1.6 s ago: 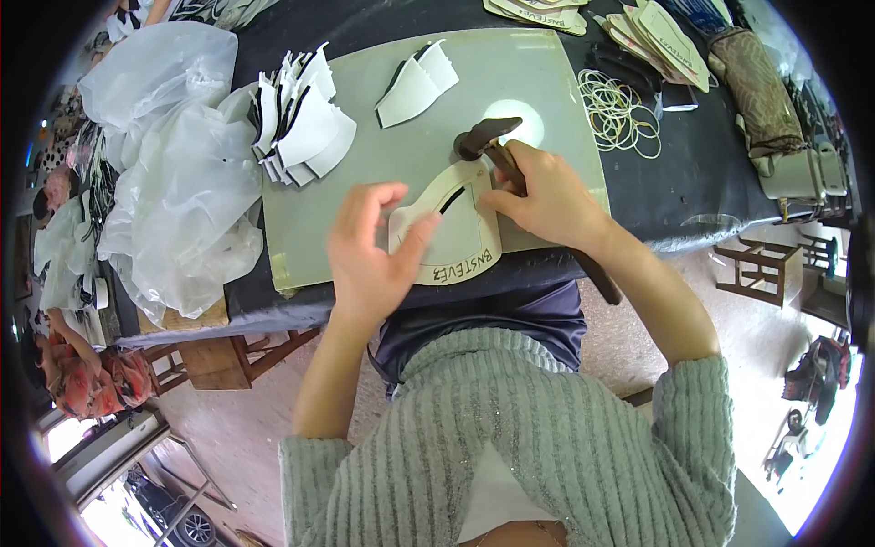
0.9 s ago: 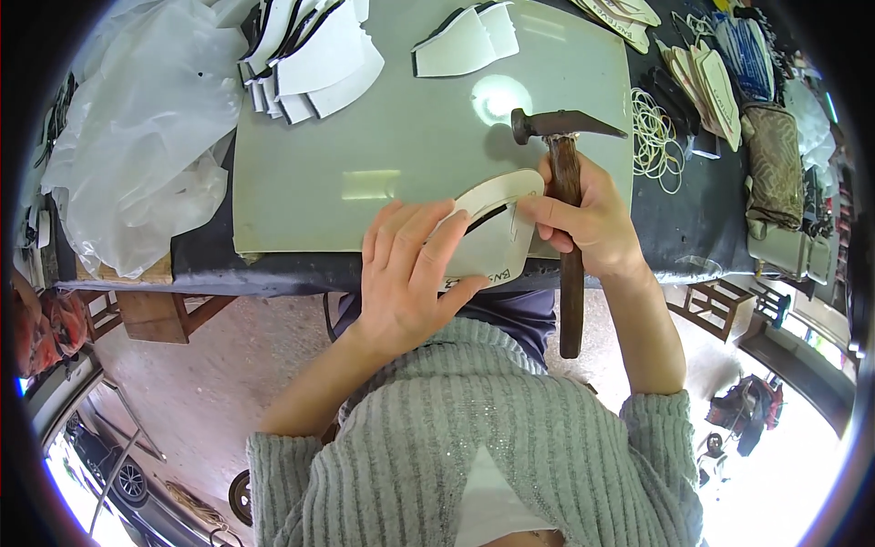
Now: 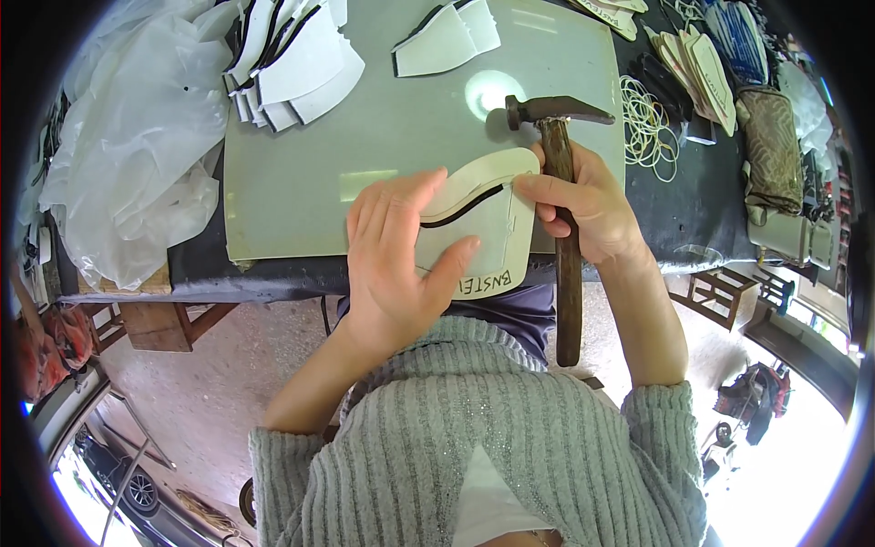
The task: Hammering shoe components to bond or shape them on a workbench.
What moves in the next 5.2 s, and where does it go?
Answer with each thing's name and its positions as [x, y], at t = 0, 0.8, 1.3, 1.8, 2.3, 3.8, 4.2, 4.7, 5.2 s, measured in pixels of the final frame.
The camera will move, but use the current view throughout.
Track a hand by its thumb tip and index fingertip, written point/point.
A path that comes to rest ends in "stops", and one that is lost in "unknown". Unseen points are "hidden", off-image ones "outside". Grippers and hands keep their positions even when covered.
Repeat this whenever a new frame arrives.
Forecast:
hammer with wooden handle: [559, 164] [611, 116] [583, 125] [577, 130] [569, 143] [538, 136] [538, 134] [534, 133] [568, 131]
cream template marked BNSTEVE: [472, 230] [482, 143] [495, 157] [482, 174] [452, 194] [461, 193] [458, 188] [446, 185] [442, 184]
white shoe piece with black trim: [468, 235] [482, 153] [465, 172] [453, 185] [445, 195] [457, 186] [457, 180] [454, 181] [441, 187]
left hand: [466, 242]/[442, 178] [429, 95]/[459, 29] [467, 145]/[471, 138] [475, 134]/[468, 129] [480, 153]/[463, 140] [447, 214]/[435, 209] [441, 212]/[425, 210] [442, 221]/[433, 215] [430, 245]/[471, 209]
right hand: [516, 181]/[536, 177] [548, 92]/[575, 101] [521, 124]/[553, 118] [510, 124]/[544, 124] [511, 148]/[537, 141] [486, 145]/[513, 134] [493, 143]/[510, 135] [488, 142]/[509, 132] [529, 125]/[544, 128]

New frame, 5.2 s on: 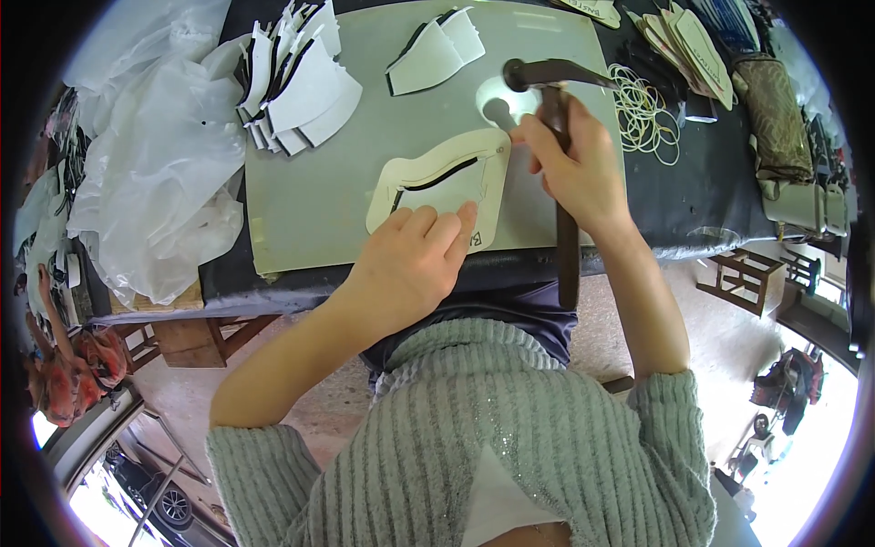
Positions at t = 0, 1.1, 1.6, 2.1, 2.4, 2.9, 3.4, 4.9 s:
hammer with wooden handle: [556, 126] [515, 262] [514, 258] [514, 260] [514, 259] [518, 249] [517, 165] [542, 196]
cream template marked BNSTEVE: [444, 191] [485, 180] [453, 202] [456, 203] [450, 203] [456, 200] [444, 211] [455, 208]
white shoe piece with black trim: [443, 194] hidden [447, 204] [452, 207] [445, 206] [456, 199] [456, 213] [465, 214]
left hand: [439, 249]/[473, 212] [449, 196]/[448, 183] [453, 167]/[447, 157] [455, 169]/[451, 153] [446, 168]/[443, 154] [437, 182]/[448, 168] [433, 231]/[450, 199] [423, 217]/[469, 185]
right hand: [518, 125]/[534, 127] [505, 252]/[515, 251] [500, 247]/[507, 247] [501, 251]/[503, 242] [499, 252]/[504, 241] [507, 246]/[514, 240] [498, 192]/[493, 174] [539, 201]/[538, 188]

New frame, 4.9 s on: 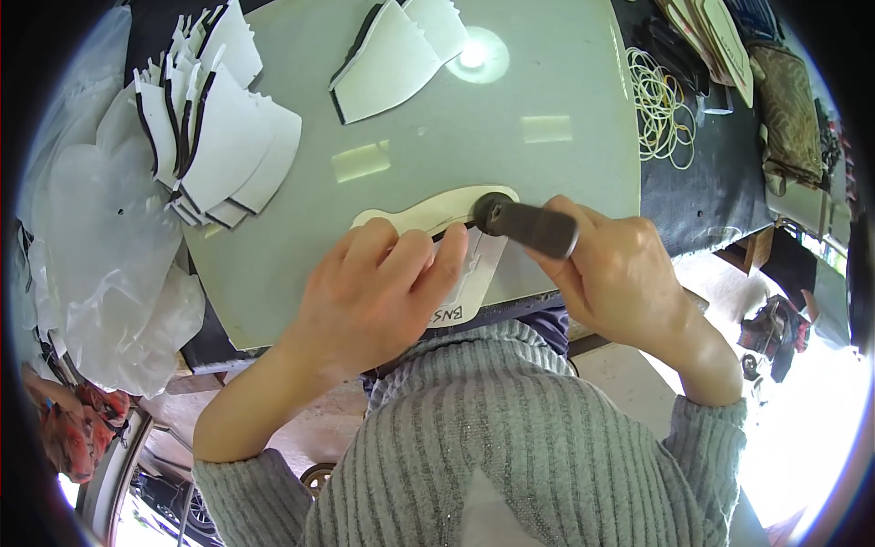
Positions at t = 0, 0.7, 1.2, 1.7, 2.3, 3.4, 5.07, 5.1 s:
hammer with wooden handle: [550, 235] [539, 251] [533, 262] [534, 255] [538, 255] [551, 250] [522, 169] [524, 176]
cream template marked BNSTEVE: [444, 256] [443, 258] [442, 259] [438, 260] [434, 261] [433, 266] [420, 272] [420, 272]
white shoe piece with black trim: [458, 263] [451, 267] [450, 266] [448, 268] [447, 270] [447, 272] [417, 264] [417, 264]
left hand: [408, 265]/[461, 229] [413, 271]/[464, 237] [410, 272]/[458, 239] [418, 280]/[443, 247] [415, 284]/[433, 247] [407, 287]/[434, 251] [375, 289]/[358, 261] [374, 285]/[352, 254]
right hand: [545, 242]/[545, 225] [532, 253]/[559, 234] [519, 268]/[557, 249] [526, 267]/[554, 247] [525, 274]/[557, 257] [521, 263]/[551, 246] [462, 178]/[486, 200] [483, 159]/[492, 201]

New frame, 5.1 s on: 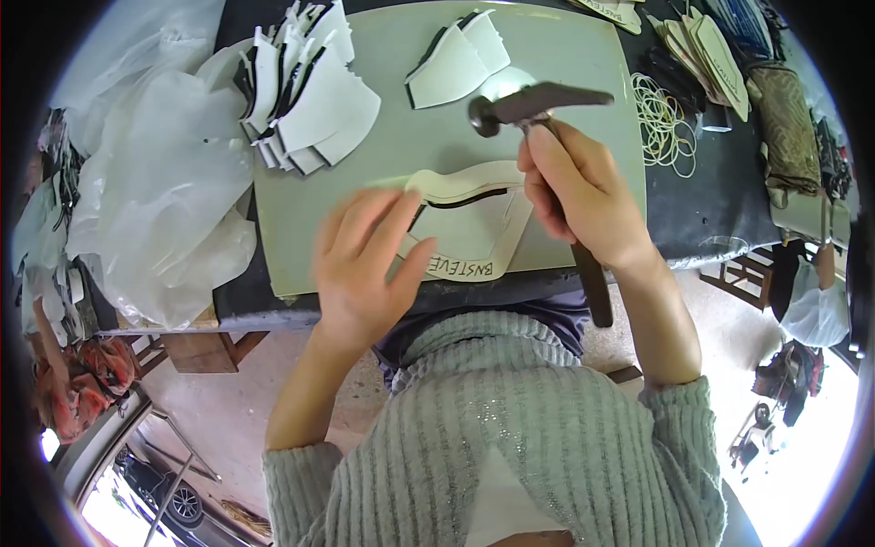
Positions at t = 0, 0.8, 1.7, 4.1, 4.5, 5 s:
hammer with wooden handle: [550, 153] [554, 161] [582, 144] [578, 156] [539, 179] [539, 185]
cream template marked BNSTEVE: [465, 223] [465, 223] [489, 205] [513, 223] [501, 226] [490, 221]
white shoe piece with black trim: [461, 227] [316, 106] [343, 108] stops
white shoe piece with black trim: [447, 71] [447, 71] [465, 60] [478, 205] [481, 208] [467, 209]
left hand: [421, 244]/[408, 210] [300, 118]/[281, 122] [457, 87]/[457, 67] [465, 210]/[444, 200] [470, 204]/[439, 193] [433, 212]/[416, 214]
right hand: [520, 135]/[525, 176] [543, 144]/[528, 173] [570, 116]/[547, 136] [551, 144]/[546, 153] [513, 185]/[514, 186] [512, 187]/[517, 188]

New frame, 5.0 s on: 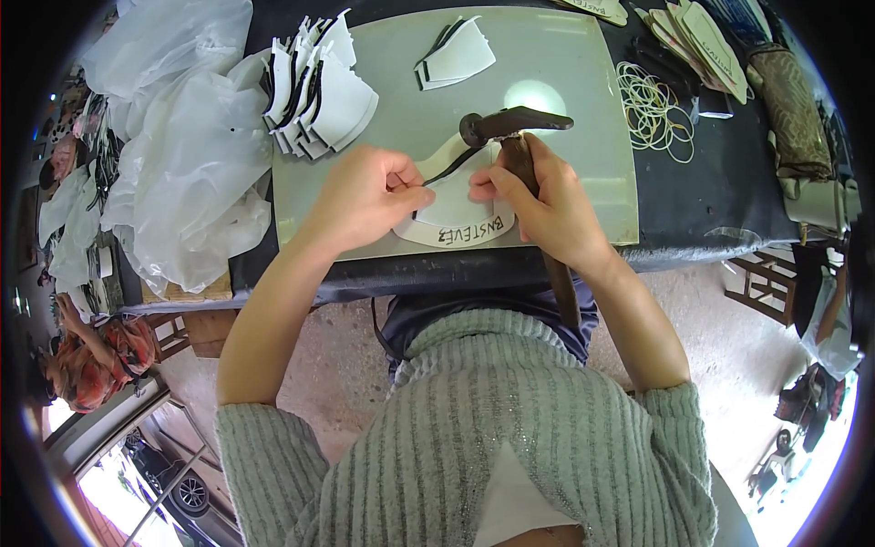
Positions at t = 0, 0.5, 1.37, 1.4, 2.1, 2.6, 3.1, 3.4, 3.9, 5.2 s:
hammer with wooden handle: [521, 167] [516, 167] [565, 149] [565, 150] [542, 164] [548, 173] [534, 168] [541, 170] [526, 175] [554, 133]
cream template marked BNSTEVE: [457, 198] [457, 198] [457, 198] [457, 198] [470, 182] stops
white shoe piece with black trim: [455, 191] [460, 191] [470, 191] [470, 191] [481, 198] [484, 198] [488, 201] [485, 198] stops
left hand: [427, 197]/[412, 199] [462, 259]/[458, 215] [460, 218]/[455, 188] [461, 206]/[454, 176] [478, 190]/[482, 167] [470, 188]/[474, 165] [473, 207]/[473, 172] [465, 204]/[465, 171] [470, 207]/[470, 174] [466, 195]/[471, 172]
right hand: [494, 169]/[501, 171] [492, 168]/[499, 167] [549, 159]/[559, 169] [549, 161]/[567, 169] [537, 177]/[565, 168] [534, 184]/[566, 177] [527, 183]/[558, 177] [527, 186]/[562, 183] [518, 184]/[548, 180] [525, 160]/[565, 159]

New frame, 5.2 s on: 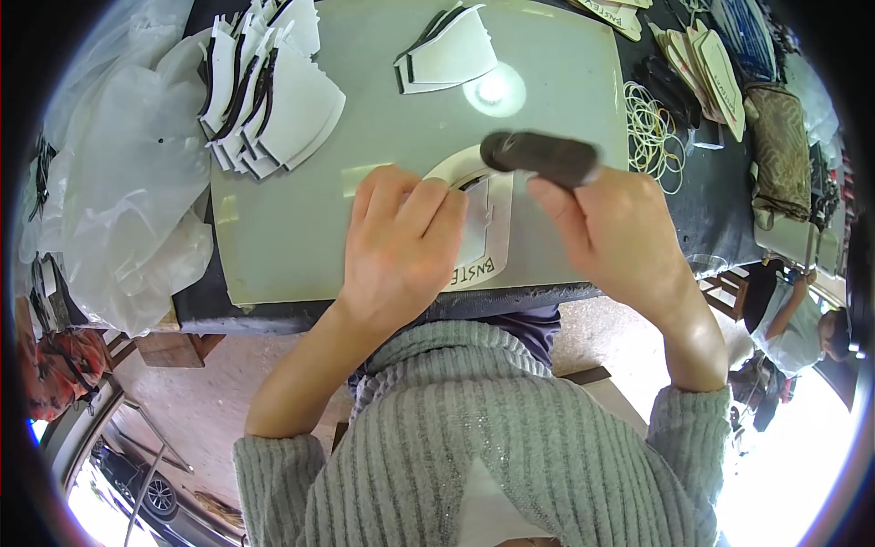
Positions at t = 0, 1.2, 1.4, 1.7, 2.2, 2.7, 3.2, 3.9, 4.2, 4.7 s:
hammer with wooden handle: [558, 167] [520, 198] [513, 199] [518, 196] [522, 192] [519, 195] [539, 195] [514, 196] [492, 220] [483, 219]
white shoe piece with black trim: [469, 223] [471, 232] [473, 231] [473, 229] [465, 232] [465, 229] [463, 228] [456, 232] [454, 241] [448, 243]
left hand: [443, 222]/[453, 198] [445, 239]/[446, 207] [447, 242]/[448, 209] [438, 234]/[448, 207] [434, 243]/[438, 212] [432, 231]/[442, 211] [427, 248]/[432, 217] [411, 252]/[421, 224] [412, 249]/[423, 227] [405, 254]/[409, 235]
right hand: [522, 196]/[564, 195] [504, 217]/[544, 220] [500, 220]/[540, 221] [506, 216]/[546, 216] [502, 211]/[543, 212] [495, 215]/[539, 214] [498, 216]/[539, 216] [485, 219]/[523, 207] [480, 232]/[518, 222] [478, 234]/[512, 216]

